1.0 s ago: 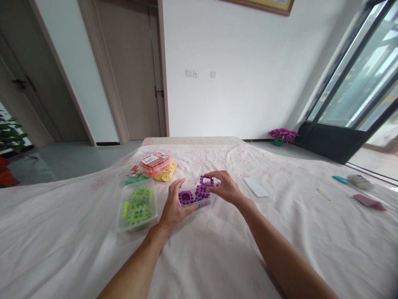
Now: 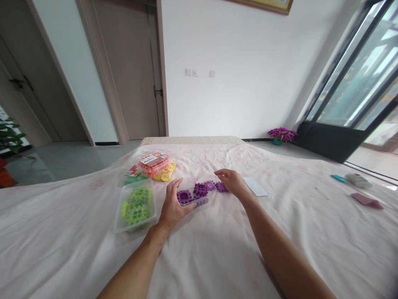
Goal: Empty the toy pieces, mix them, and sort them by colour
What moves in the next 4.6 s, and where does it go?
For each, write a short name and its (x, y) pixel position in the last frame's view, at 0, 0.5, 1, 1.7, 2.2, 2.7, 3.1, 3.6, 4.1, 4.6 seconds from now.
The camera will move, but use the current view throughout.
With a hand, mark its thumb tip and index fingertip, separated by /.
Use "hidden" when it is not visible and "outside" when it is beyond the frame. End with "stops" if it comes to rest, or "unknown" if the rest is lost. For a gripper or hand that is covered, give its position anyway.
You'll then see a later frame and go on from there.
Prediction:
purple square frame toy piece: (221, 187) (228, 185) (219, 176) (188, 198) (187, 196) stops
solid purple gear toy piece: hidden hidden hidden (228, 185) (228, 185) (228, 184) (227, 184) (226, 184) (211, 179) (206, 189)
right hand: (219, 177)/(214, 175) (233, 193)/(227, 182) (215, 184)/(214, 170) (193, 197)/(188, 188) (192, 197)/(190, 192) (229, 184)/(231, 176) (228, 189)/(230, 185) (230, 190)/(230, 187) (213, 184)/(206, 171) (209, 193)/(199, 188)

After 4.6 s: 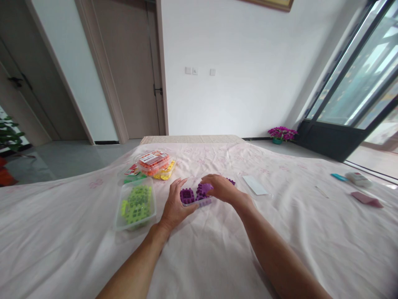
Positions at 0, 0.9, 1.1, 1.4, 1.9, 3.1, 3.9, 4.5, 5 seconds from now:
purple grid toy piece: hidden (222, 184) (223, 183) (223, 174) (194, 187) (185, 194) stops
purple ring toy piece: hidden hidden hidden hidden (229, 182) (228, 182) (221, 184) (217, 187) (219, 182)
left hand: (196, 203)/(187, 180) (192, 199)/(182, 178) stops
right hand: (210, 191)/(200, 186) (228, 186)/(225, 177) (225, 190)/(220, 179) (219, 180)/(220, 169) (194, 196)/(191, 184) (228, 186)/(227, 181) (224, 191)/(222, 182) (223, 184)/(223, 179) (218, 189)/(217, 183)

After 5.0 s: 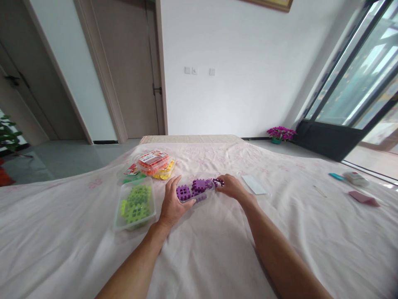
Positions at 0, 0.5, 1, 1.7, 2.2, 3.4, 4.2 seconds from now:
purple ring toy piece: (218, 182) (219, 190) (218, 185) (198, 180) (192, 185) (185, 186) (185, 186)
small purple gear toy piece: (210, 183) (210, 183) (210, 183) hidden hidden (215, 182) (212, 174)
right hand: (218, 188)/(217, 182) (221, 179)/(217, 174) (224, 191)/(220, 190) (203, 180)/(195, 177) (200, 185)/(192, 184) (220, 177)/(216, 178) (213, 180)/(210, 169)

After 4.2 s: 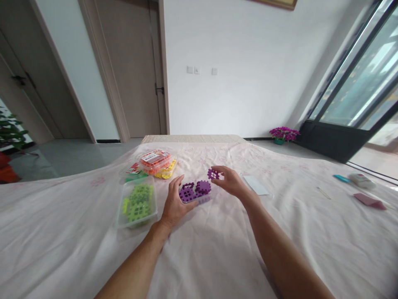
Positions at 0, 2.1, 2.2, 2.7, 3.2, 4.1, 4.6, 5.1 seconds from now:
clear plastic tub for purple pieces: (195, 195) (195, 191) (196, 192) (198, 194) (200, 195) (201, 195) (202, 188) (249, 182)
clear lid with red and white label: (256, 185) (241, 180) (241, 176) (215, 187) (203, 185) (202, 184) (203, 179) (251, 176)
left hand: (195, 201)/(183, 177) (191, 195)/(177, 176) (192, 196)/(178, 176) (189, 192)/(183, 177) (187, 188)/(181, 179) (187, 190)/(182, 183) (182, 188)/(179, 182) (194, 199)/(196, 193)
right hand: (214, 180)/(211, 169) (242, 175)/(242, 178) (248, 167)/(246, 168) (219, 174)/(218, 178) (207, 173)/(208, 174) (208, 171)/(211, 178) (215, 172)/(216, 177) (247, 181)/(246, 184)

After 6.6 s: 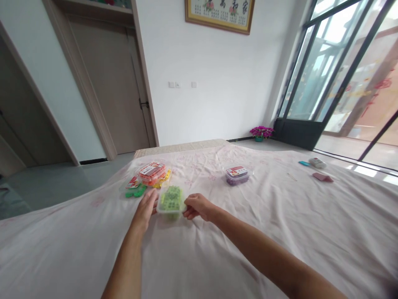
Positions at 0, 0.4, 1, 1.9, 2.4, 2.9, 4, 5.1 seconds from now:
clear box of lime green pieces: (171, 202) (195, 185) (221, 167) stops
clear box of orange-red pieces: (152, 173) (152, 173) (152, 173) (152, 173) (152, 173) (152, 173) (155, 174) (212, 182)
left hand: (157, 190)/(158, 190) (173, 202)/(173, 196) (174, 204)/(176, 199) (173, 204)/(176, 199) (173, 204)/(177, 199) (173, 204)/(176, 199) (152, 175)/(150, 178) (195, 182)/(194, 181)

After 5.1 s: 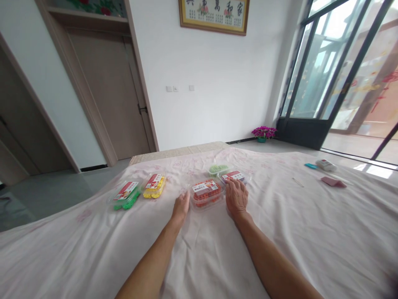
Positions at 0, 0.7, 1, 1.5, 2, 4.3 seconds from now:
clear box of yellow pieces: (155, 186) (157, 182) (167, 179) (189, 178) (197, 178) (197, 177)
left hand: (187, 192)/(187, 191) (163, 186)/(155, 183) (165, 186)/(167, 182) (182, 185)/(186, 180) (186, 177)/(188, 181) unknown

